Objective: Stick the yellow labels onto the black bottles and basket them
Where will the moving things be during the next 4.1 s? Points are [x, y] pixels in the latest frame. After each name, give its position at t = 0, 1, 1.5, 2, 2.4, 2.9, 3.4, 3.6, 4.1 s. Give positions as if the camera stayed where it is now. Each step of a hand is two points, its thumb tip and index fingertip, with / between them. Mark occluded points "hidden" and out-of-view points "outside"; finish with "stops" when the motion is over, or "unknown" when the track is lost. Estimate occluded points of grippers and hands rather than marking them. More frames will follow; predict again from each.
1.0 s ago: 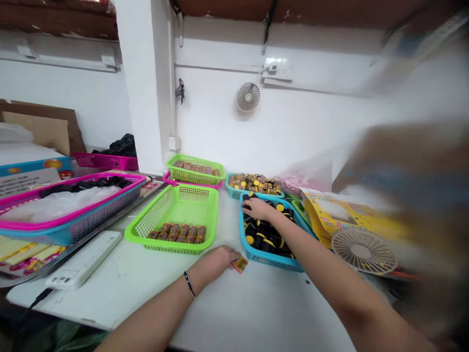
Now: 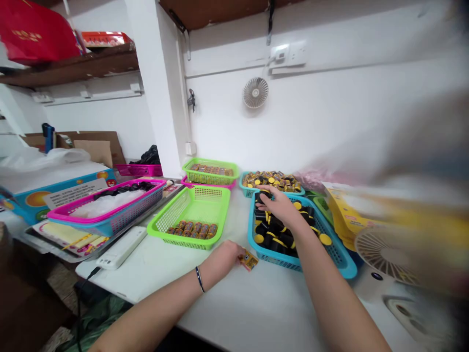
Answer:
black bottle with yellow cap: [263, 197] [261, 189] [261, 186] [257, 187] [250, 191] [252, 188] [238, 196] [236, 204] [237, 202]
yellow printed label: [248, 260] [241, 193] [250, 195] [247, 195] [246, 194] [245, 191] [235, 197] [235, 211] hidden
left hand: [256, 260]/[256, 256] [242, 193]/[239, 180] [247, 198]/[251, 192] [243, 193]/[248, 186] [251, 198]/[244, 177] [251, 199]/[236, 171] [250, 201]/[237, 176] [248, 207]/[251, 186] [247, 206]/[240, 176]
right hand: [258, 194]/[257, 188] [265, 182]/[261, 186] [268, 180]/[263, 184] [263, 183]/[257, 183] [253, 192]/[249, 186] [262, 190]/[254, 179] [242, 208]/[239, 191] [239, 215]/[234, 196] [241, 213]/[234, 197]

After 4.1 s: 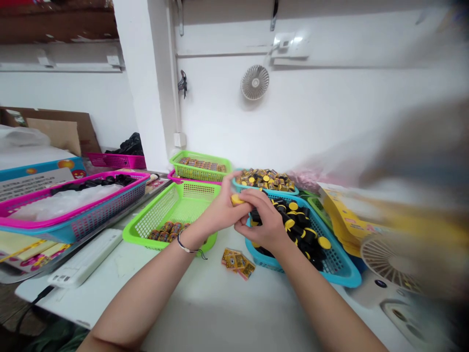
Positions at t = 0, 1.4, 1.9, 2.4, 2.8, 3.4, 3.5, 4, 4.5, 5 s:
black bottle with yellow cap: [237, 202] [223, 203] hidden hidden hidden hidden hidden hidden hidden hidden
black bottle with yellow cap: hidden hidden hidden hidden [261, 226] [261, 192] [265, 189] [280, 182] [261, 190] [254, 199]
yellow printed label: hidden hidden hidden hidden [233, 259] [237, 218] [241, 208] [256, 200] [248, 197] [246, 200]
left hand: [250, 208]/[240, 173] [237, 207]/[224, 174] [171, 218]/[169, 214] [177, 215]/[175, 210] [238, 272]/[239, 271] [236, 228]/[245, 220] [244, 213]/[249, 210] [255, 198]/[245, 214] [246, 194]/[250, 192] [259, 204]/[247, 183]
right hand: [242, 216]/[238, 198] [245, 220]/[262, 175] [248, 244]/[250, 236] [249, 240]/[251, 232] [261, 236]/[266, 235] [263, 192]/[258, 192] [269, 187]/[265, 180] [288, 178]/[279, 175] [266, 186]/[260, 183] [258, 203]/[255, 185]

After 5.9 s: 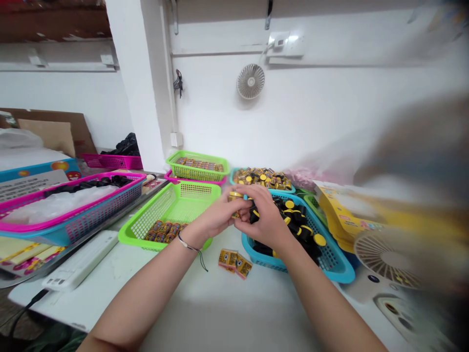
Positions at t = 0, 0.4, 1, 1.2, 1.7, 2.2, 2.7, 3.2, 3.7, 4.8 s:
black bottle with yellow cap: [237, 202] [233, 205] [237, 205] [235, 205] [236, 206] [233, 208] [232, 207] [233, 206] [233, 209] [203, 218]
left hand: [252, 206]/[248, 196] [249, 212]/[248, 181] [254, 216]/[238, 171] [258, 212]/[240, 172] [256, 215]/[244, 175] [256, 223]/[246, 171] [253, 221]/[244, 172] [255, 216]/[244, 172] [253, 220]/[243, 170] [211, 214]/[208, 213]
right hand: [239, 215]/[235, 194] [240, 216]/[234, 202] [239, 219]/[236, 208] [242, 218]/[237, 202] [242, 219]/[238, 201] [244, 223]/[231, 213] [246, 221]/[231, 208] [243, 222]/[234, 204] [244, 223]/[233, 208] [260, 241]/[257, 235]

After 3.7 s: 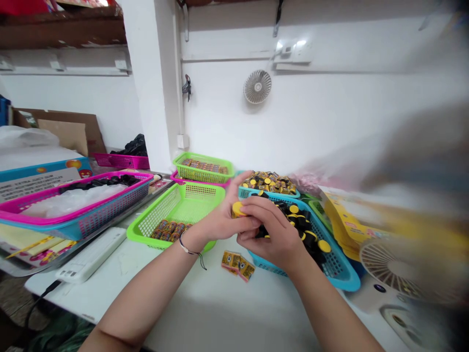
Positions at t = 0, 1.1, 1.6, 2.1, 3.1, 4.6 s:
black bottle with yellow cap: [240, 211] [207, 219] [209, 221] [213, 223] hidden hidden
black bottle with yellow cap: hidden hidden hidden [282, 208] [284, 193] [272, 205]
yellow printed label: hidden hidden hidden hidden [258, 202] [249, 206]
left hand: [259, 222]/[249, 173] [215, 215]/[212, 214] [227, 215]/[231, 212] unknown
right hand: [249, 225]/[240, 210] [264, 244]/[260, 238] [273, 243]/[269, 230] [275, 217]/[275, 207] [281, 190]/[280, 183] [271, 205]/[268, 194]

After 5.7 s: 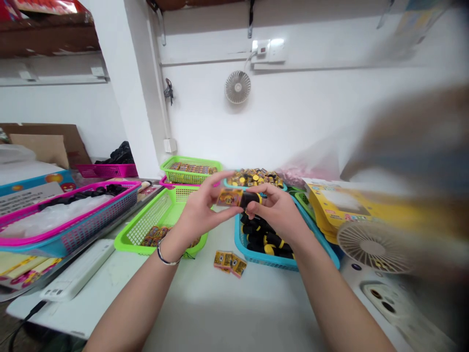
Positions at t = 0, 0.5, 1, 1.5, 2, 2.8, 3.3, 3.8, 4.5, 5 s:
black bottle with yellow cap: [250, 200] [250, 206] [238, 200] [243, 197] [244, 190] [229, 191] [229, 211] [232, 214] [238, 216] [223, 216]
yellow printed label: [229, 198] [228, 205] [223, 200] [228, 198] [230, 195] [224, 197] [226, 219] [225, 218] [229, 217] [220, 234]
left hand: [241, 211]/[233, 173] [240, 218]/[232, 171] [239, 211]/[233, 173] [239, 215]/[238, 183] [239, 204]/[237, 191] [241, 202]/[212, 165] [246, 217]/[243, 187] [244, 226]/[246, 197] [247, 229]/[253, 201] [244, 224]/[248, 186]
right hand: [244, 203]/[249, 194] [239, 210]/[248, 201] [240, 199]/[229, 182] [238, 200]/[230, 184] [244, 195]/[243, 179] [233, 214]/[234, 186] [233, 226]/[228, 201] [228, 228]/[224, 207] [229, 227]/[225, 208] [222, 232]/[221, 209]

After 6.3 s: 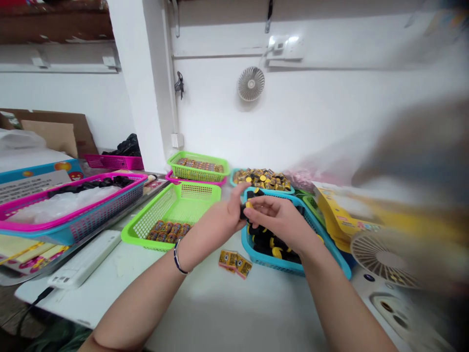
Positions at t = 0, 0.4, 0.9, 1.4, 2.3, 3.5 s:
black bottle with yellow cap: [245, 209] [247, 210] [243, 202] [236, 208] [235, 209] [250, 231]
yellow printed label: hidden hidden hidden [235, 214] hidden [248, 240]
left hand: [243, 216]/[245, 184] [244, 215]/[249, 186] [252, 210]/[241, 174] [254, 218]/[248, 180] [251, 221]/[245, 177] [259, 234]/[247, 185]
right hand: [247, 211]/[248, 205] [249, 216]/[251, 208] [250, 204]/[249, 191] [244, 225]/[239, 205] [244, 224]/[237, 209] [261, 217]/[252, 226]

